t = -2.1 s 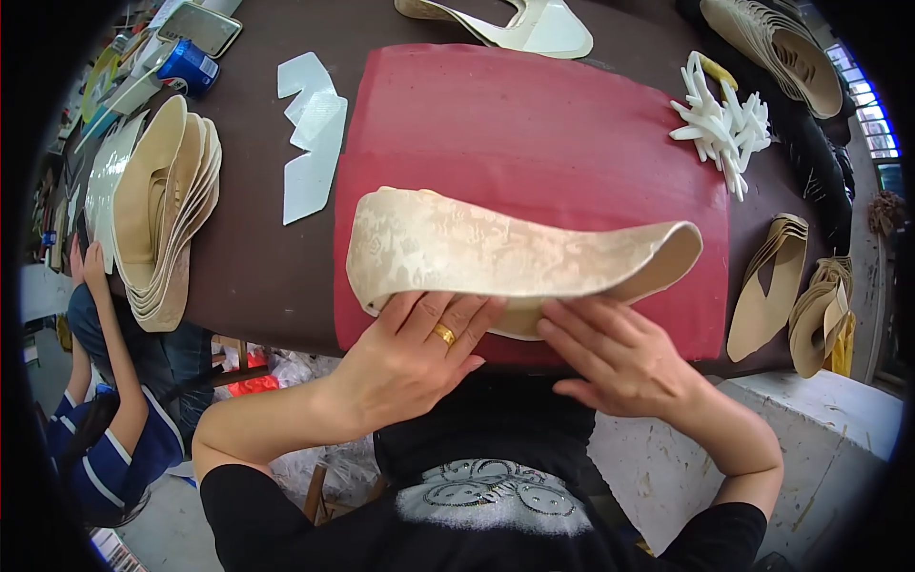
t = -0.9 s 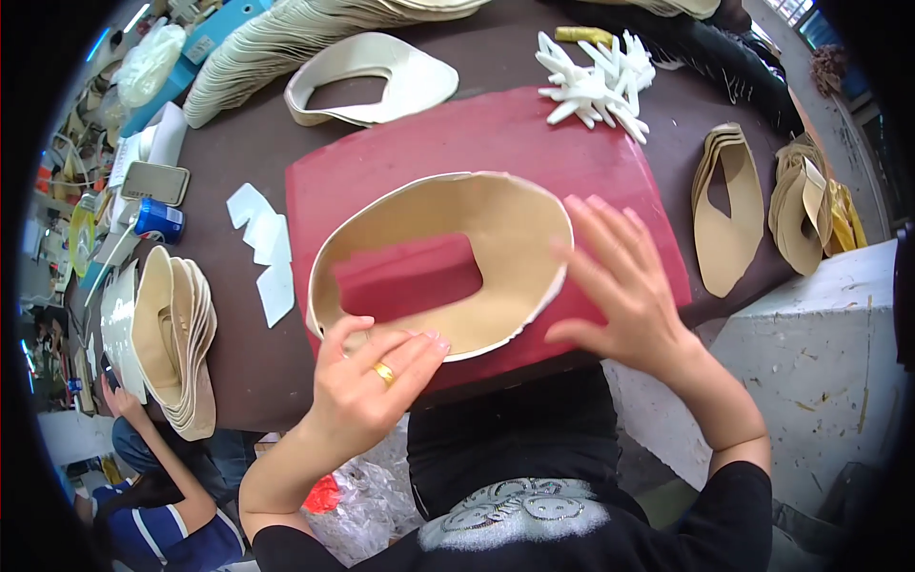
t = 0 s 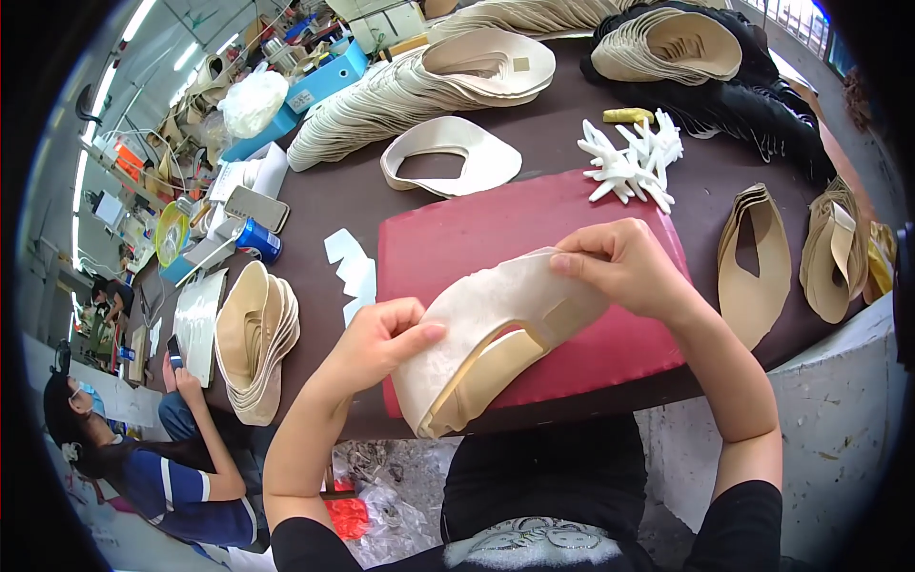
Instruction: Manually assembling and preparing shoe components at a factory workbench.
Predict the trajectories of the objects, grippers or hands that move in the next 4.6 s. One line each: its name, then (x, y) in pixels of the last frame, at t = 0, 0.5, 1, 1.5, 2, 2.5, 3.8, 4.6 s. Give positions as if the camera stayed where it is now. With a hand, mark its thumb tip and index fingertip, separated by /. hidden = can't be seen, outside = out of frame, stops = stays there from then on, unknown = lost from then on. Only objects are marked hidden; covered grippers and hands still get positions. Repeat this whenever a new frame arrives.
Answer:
lined champagne brocade shoe upper: (493, 315) (483, 328) (542, 321) (503, 276) (477, 294) (497, 296) (408, 286) (485, 285)
left hand: (439, 328)/(417, 349) (455, 318)/(452, 322) (466, 401)/(477, 385) (457, 409)/(465, 384) (449, 413)/(452, 396) (463, 419)/(472, 397) (398, 358)/(393, 312) (407, 359)/(418, 331)
right hand: (559, 264)/(556, 266) (519, 304)/(507, 267) (551, 373)/(537, 360) (536, 389)/(525, 375) (524, 388)/(515, 378) (520, 404)/(504, 395) (451, 371)/(456, 360) (511, 396)/(496, 385)

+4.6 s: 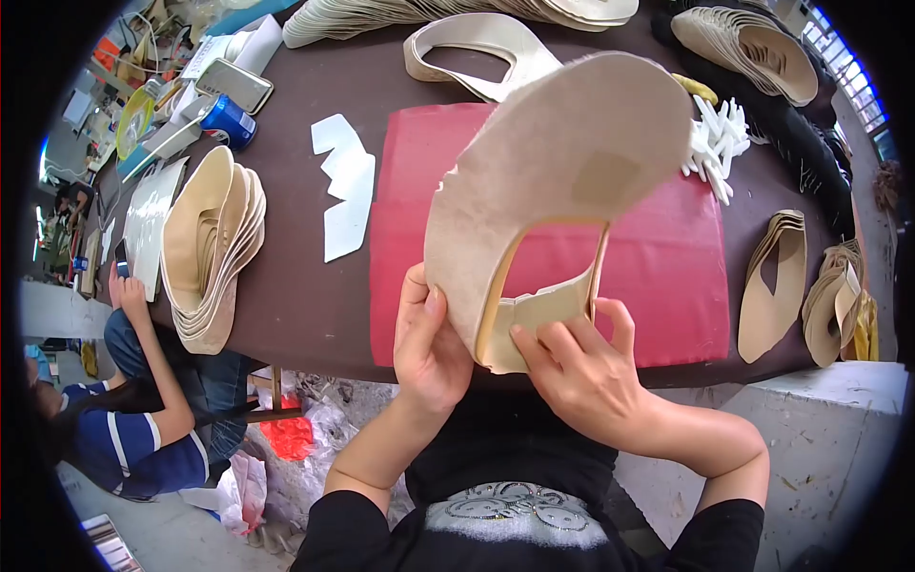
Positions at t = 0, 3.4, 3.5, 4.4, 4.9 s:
lined champagne brocade shoe upper: (543, 207) (455, 210) (450, 210) (441, 215) (454, 211)
left hand: (419, 289)/(438, 252) (505, 355)/(526, 322) (505, 354)/(526, 321) (502, 349)/(523, 323) (497, 349)/(517, 324)
right hand: (542, 354)/(530, 339) (547, 307)/(535, 294) (547, 306)/(535, 293) (541, 299)/(542, 290) (543, 288)/(543, 276)

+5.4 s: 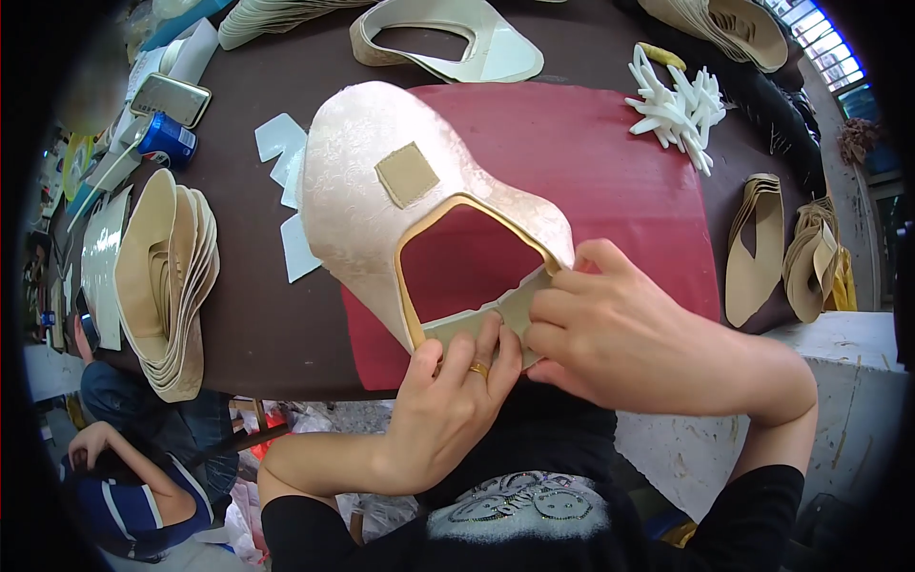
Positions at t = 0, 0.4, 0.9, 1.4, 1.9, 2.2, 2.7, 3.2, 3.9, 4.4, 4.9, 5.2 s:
lined champagne brocade shoe upper: (415, 214) (453, 197) (355, 386) (344, 287) (255, 298) (112, 243) (133, 269) (142, 268) stops
cream brocade shoe upper with white backing: (465, 37) (465, 37) (465, 37) (465, 37) (465, 37) (465, 37) (446, 25) (443, 45) (628, 214) (601, 244) stops
tan shoe lining: (755, 255) (755, 255) (755, 255) (755, 255) (755, 255) (755, 255) (755, 255) (755, 255) (755, 255) (759, 252) (747, 224) (569, 270)
left hand: (477, 365)/(496, 331) (396, 418)/(389, 422) (503, 398)/(505, 360) (434, 355)/(456, 345) (392, 423)/(412, 410) (144, 324)/(138, 306) (193, 334)/(159, 317) (463, 125)/(450, 89) (574, 361)/(611, 312) (689, 317)/(694, 298) (731, 188)/(718, 185) (533, 305)/(516, 249)
right hand: (553, 336)/(554, 327) (566, 352)/(556, 348) (576, 378)/(555, 387) (579, 363)/(560, 368) (563, 349)/(543, 343) (557, 324)/(534, 318) (459, 76)/(454, 60) (457, 53)/(461, 56) (733, 303)/(740, 285) (743, 328)/(745, 313) (793, 247)/(789, 233) (640, 293)/(646, 248)

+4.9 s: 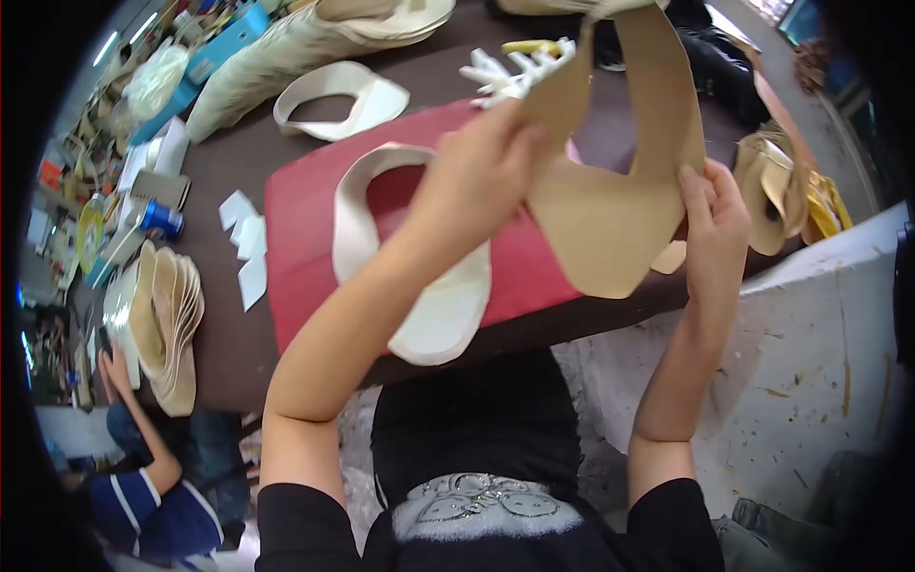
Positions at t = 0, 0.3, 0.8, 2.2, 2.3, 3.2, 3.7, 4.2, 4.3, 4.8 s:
cream brocade shoe upper with white backing: (415, 257) (415, 257) (415, 257) (375, 257) (364, 266) (395, 258) (447, 181) (445, 182) (456, 178) (504, 140)
tan shoe lining: (615, 172) (409, 268) (416, 266) (418, 251) (402, 250) (400, 245) (453, 161) (450, 162) (459, 159) (531, 147)
left hand: (533, 140)/(535, 144) (378, 299)/(366, 259) (388, 301)/(370, 275) (472, 301)/(459, 250) (464, 305)/(463, 254) (464, 301)/(460, 258) (462, 265)/(463, 228) (495, 231)/(484, 197) (500, 230)/(490, 202) (480, 216)/(481, 224)
right hand: (677, 174)/(677, 163) (489, 274)/(490, 230) (481, 276)/(481, 242) (478, 209)/(467, 190) (469, 198)/(451, 180) (502, 201)/(504, 192) (506, 174)/(497, 164) (525, 169)/(510, 156) (521, 174)/(516, 160) (539, 183)/(553, 182)

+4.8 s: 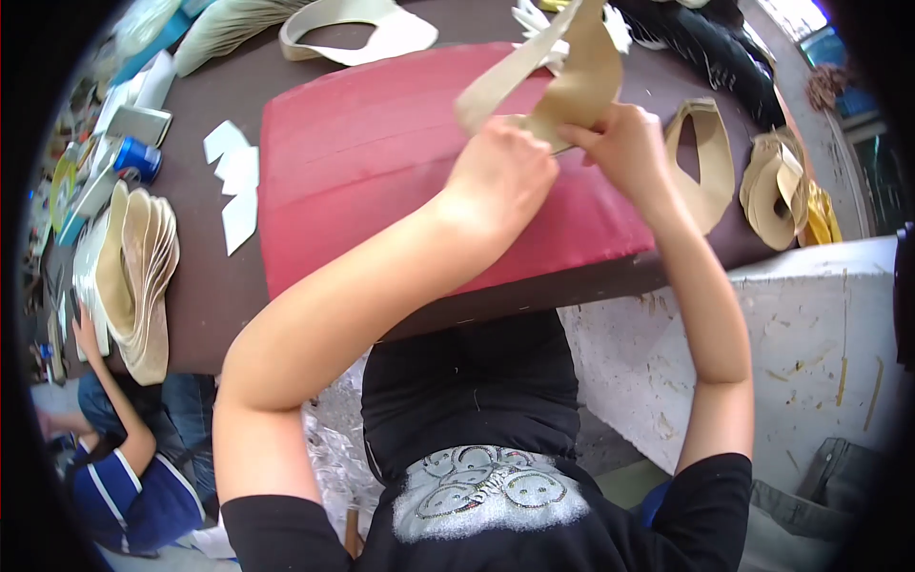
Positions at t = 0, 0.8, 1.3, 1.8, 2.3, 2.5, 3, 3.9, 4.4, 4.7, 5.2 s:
cream brocade shoe upper with white backing: (540, 79) (553, 92) (434, 148) (324, 208) (336, 227) (342, 232) (349, 249) (356, 179) (346, 154) (369, 144) (357, 110)
tan shoe lining: (575, 89) (510, 130) (459, 167) (377, 205) (366, 255) (368, 268) (462, 167) (385, 165) (343, 159) (364, 141) (352, 101)
left hand: (510, 155)/(508, 165) (523, 143)/(531, 113) (349, 228)/(359, 213) (335, 290)/(325, 239) (336, 288)/(326, 245) (345, 309)/(344, 256) (285, 325)/(293, 291) (282, 297)/(289, 279) (346, 320)/(354, 289) (352, 309)/(360, 285) (398, 284)/(397, 263)
right hand: (574, 128)/(586, 131) (565, 107)/(583, 105) (492, 204)/(458, 163) (411, 239)/(378, 221) (434, 252)/(407, 238) (443, 251)/(414, 239) (425, 333)/(389, 278) (413, 304)/(387, 248) (467, 265)/(438, 244) (463, 256)/(443, 240) (469, 240)/(443, 226)

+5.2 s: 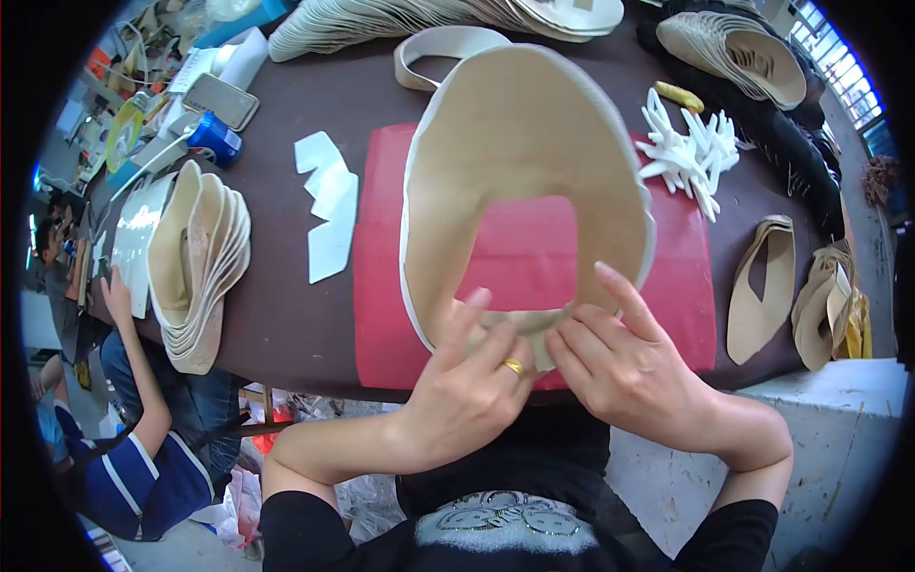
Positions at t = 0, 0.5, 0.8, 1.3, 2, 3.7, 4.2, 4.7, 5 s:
cream brocade shoe upper with white backing: (522, 197) (200, 142) (196, 255) (198, 238) stops
tan shoe lining: (522, 189) (185, 121) (189, 244) (195, 226) stops
cream shoe upper with white backing: (443, 50) (443, 50) (443, 50) (481, 72) (567, 139) (430, 228) stops
tan shoe lining: (761, 297) (761, 297) (761, 297) (761, 297) (761, 297) (515, 277) (508, 284) (508, 288) (488, 282)
left hand: (515, 363)/(522, 347) (262, 339)/(238, 347) (193, 324)/(191, 325) (219, 293)/(199, 279) (559, 338)/(586, 303) (470, 307)/(455, 254) (469, 325)/(451, 283) (463, 328)/(436, 288) (539, 373)/(551, 331)
right hand: (588, 344)/(572, 328) (616, 351)/(620, 336) (555, 298)/(556, 287) (489, 122)/(488, 97) (509, 148)/(534, 139) (579, 289)/(579, 252) (569, 296)/(569, 268) (570, 300)/(570, 273) (571, 288)/(561, 264)

